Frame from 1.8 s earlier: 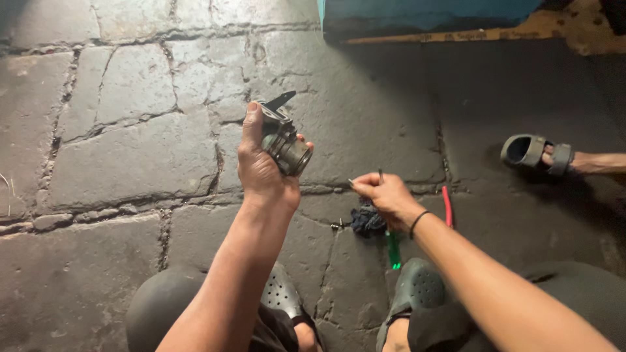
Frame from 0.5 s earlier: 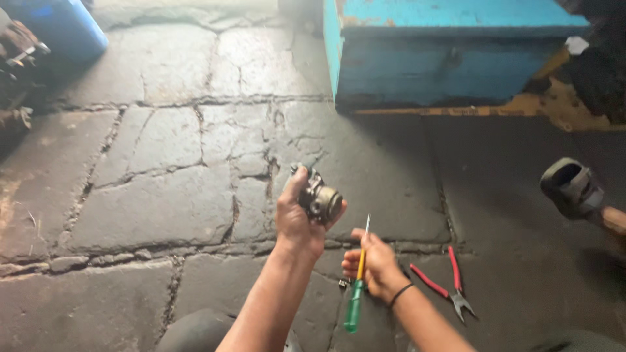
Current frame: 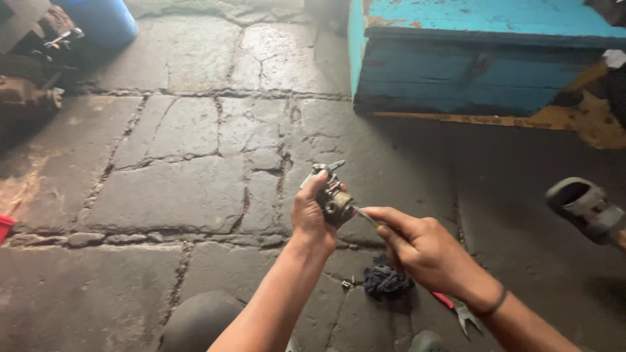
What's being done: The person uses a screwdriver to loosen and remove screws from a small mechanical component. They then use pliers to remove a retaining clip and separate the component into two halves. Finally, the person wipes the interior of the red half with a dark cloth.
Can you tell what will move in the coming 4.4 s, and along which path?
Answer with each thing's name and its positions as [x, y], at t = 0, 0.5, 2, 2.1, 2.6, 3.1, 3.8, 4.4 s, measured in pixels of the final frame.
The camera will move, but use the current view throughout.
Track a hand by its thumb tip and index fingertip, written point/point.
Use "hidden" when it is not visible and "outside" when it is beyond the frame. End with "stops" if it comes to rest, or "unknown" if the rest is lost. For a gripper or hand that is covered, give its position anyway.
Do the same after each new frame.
screwdriver with green handle and yellow shaft: [391, 235] [397, 253] [413, 239] [397, 237] [395, 236] [389, 236] [390, 232] [406, 212]
left hand: [323, 172]/[326, 175] [326, 178]/[324, 180] [337, 177]/[327, 178] [334, 175]/[324, 177] [337, 176]/[329, 175] [338, 177]/[326, 177] [339, 179]/[327, 181] [331, 177]/[322, 179]
right hand: [379, 228]/[362, 215] [373, 236]/[360, 236] [378, 222]/[381, 219] [374, 223]/[372, 226] [366, 224]/[374, 227] [365, 226]/[371, 227] [374, 225]/[371, 216] [385, 200]/[377, 206]

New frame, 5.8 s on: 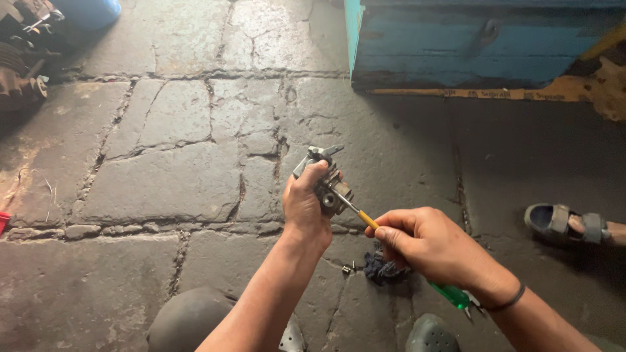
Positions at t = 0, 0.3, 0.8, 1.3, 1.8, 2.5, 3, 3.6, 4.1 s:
left hand: [322, 161]/[323, 165] [323, 161]/[321, 164] [332, 166]/[325, 163] [335, 168]/[328, 166] stops
right hand: [375, 230]/[369, 241] [375, 229]/[365, 242] [367, 239]/[382, 234] [378, 246]/[382, 237] [380, 238]/[369, 244] [380, 240]/[368, 241] [382, 239]/[368, 238] [371, 226]/[361, 242] [369, 232]/[376, 232]

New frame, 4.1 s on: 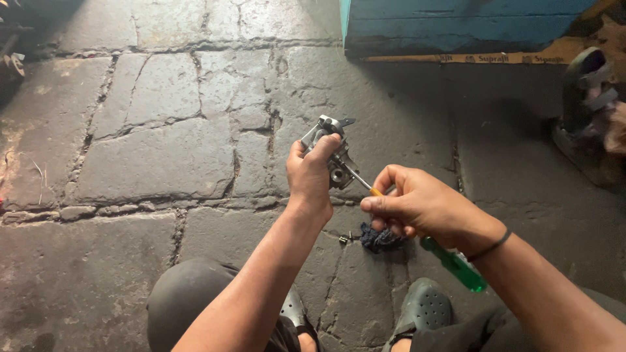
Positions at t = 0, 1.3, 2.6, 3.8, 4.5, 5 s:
small metal mechanical component: [332, 153] [338, 151] [336, 147] [340, 152] [338, 151] [315, 159]
screwdriver with green handle and yellow shaft: [408, 222] [398, 191] [414, 188] [393, 175] [394, 172] [413, 208]
left hand: [333, 136]/[324, 136] [343, 141]/[331, 139] [344, 139]/[327, 139] [350, 143]/[331, 144] [346, 141]/[328, 144] [312, 140]/[305, 142]
right hand: [368, 201]/[375, 201] [356, 168]/[359, 170] [356, 166]/[365, 148] [361, 173]/[368, 170] [360, 171]/[364, 168] [375, 182]/[375, 187]

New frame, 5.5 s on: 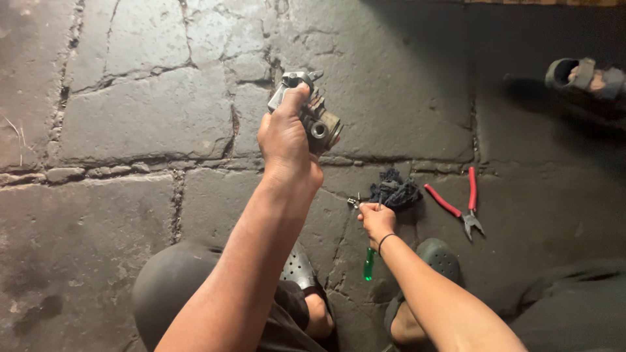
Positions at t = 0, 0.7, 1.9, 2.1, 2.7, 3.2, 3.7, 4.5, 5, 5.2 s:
small metal mechanical component: [311, 112] [309, 114] [320, 131] [319, 131] [320, 128] [325, 115] [315, 93] [327, 112] stops
screwdriver with green handle and yellow shaft: [374, 244] [378, 244] [367, 270] [366, 259] [360, 251] [395, 198] [408, 157] [406, 182] [409, 182] [410, 193]
left hand: [299, 83]/[298, 90] [290, 88]/[299, 91] [305, 107]/[312, 109] [304, 106]/[312, 109] [304, 105]/[313, 107] [314, 92]/[319, 93] [303, 61]/[309, 66] [319, 78]/[333, 90] [322, 78]/[334, 91] [325, 79]/[336, 91]
right hand: [361, 204]/[361, 208] [367, 219]/[364, 220] [348, 251]/[358, 249] [349, 248]/[357, 246] [347, 246]/[353, 245] [376, 181]/[378, 185] [402, 167]/[366, 135] [386, 165]/[372, 144] [388, 158]/[363, 163] [392, 151]/[363, 172]

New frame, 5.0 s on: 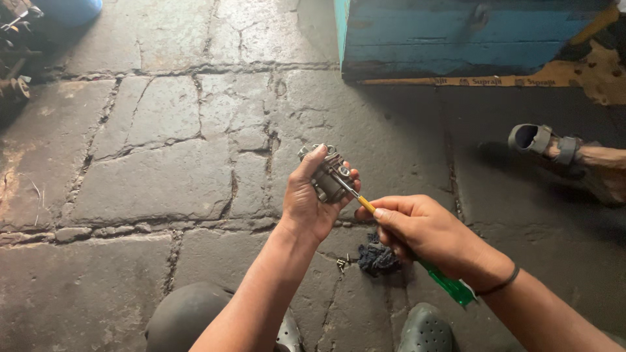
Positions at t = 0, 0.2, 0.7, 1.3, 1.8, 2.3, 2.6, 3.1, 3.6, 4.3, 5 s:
small metal mechanical component: [328, 175] [329, 173] [329, 173] [327, 170] [327, 169] [328, 167] [327, 172] [318, 165] [308, 160] [309, 164] [308, 166]
screwdriver with green handle and yellow shaft: [396, 235] [397, 244] [388, 219] [394, 251] [393, 239] [390, 234] [398, 240] [458, 175] [383, 225] [381, 224] [376, 207]
left hand: [320, 147]/[330, 157] [323, 148]/[333, 156] [326, 150]/[331, 157] [318, 145]/[331, 151] [317, 146]/[329, 153] [318, 146]/[330, 153] [320, 147]/[327, 156] [304, 139]/[320, 150] [294, 135]/[307, 145] [296, 139]/[309, 146] [296, 141]/[307, 150]
right hand: [376, 212]/[356, 217] [379, 207]/[355, 225] [369, 209]/[368, 203] [391, 231]/[345, 195] [372, 214]/[347, 207] [367, 220]/[357, 202] [377, 231]/[355, 220] [462, 171]/[426, 166] [388, 249]/[373, 213] [389, 242]/[374, 217] [404, 233]/[375, 195]

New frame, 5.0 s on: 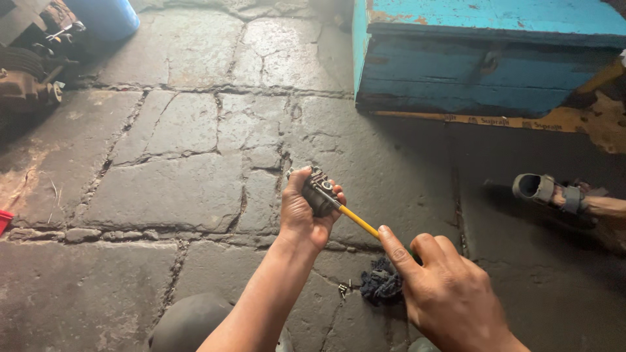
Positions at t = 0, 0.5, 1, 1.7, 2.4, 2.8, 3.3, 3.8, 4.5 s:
screwdriver with green handle and yellow shaft: [379, 237] [385, 255] [386, 258] [385, 253] [377, 247] [386, 267] [375, 251] [387, 240] [371, 234]
left hand: [308, 167]/[317, 176] [311, 168]/[322, 174] [313, 169]/[325, 175] [306, 169]/[316, 174] [308, 178]/[311, 186] [313, 169]/[330, 169] [306, 171]/[310, 177] [319, 169]/[320, 174] [305, 165]/[309, 171]
right hand: [405, 265]/[379, 225] [403, 264]/[385, 251] [399, 256]/[374, 245] [405, 263]/[370, 251] [388, 255]/[386, 230] [398, 256]/[370, 283] [383, 255]/[373, 237] [402, 260]/[397, 232] [391, 254]/[388, 218]

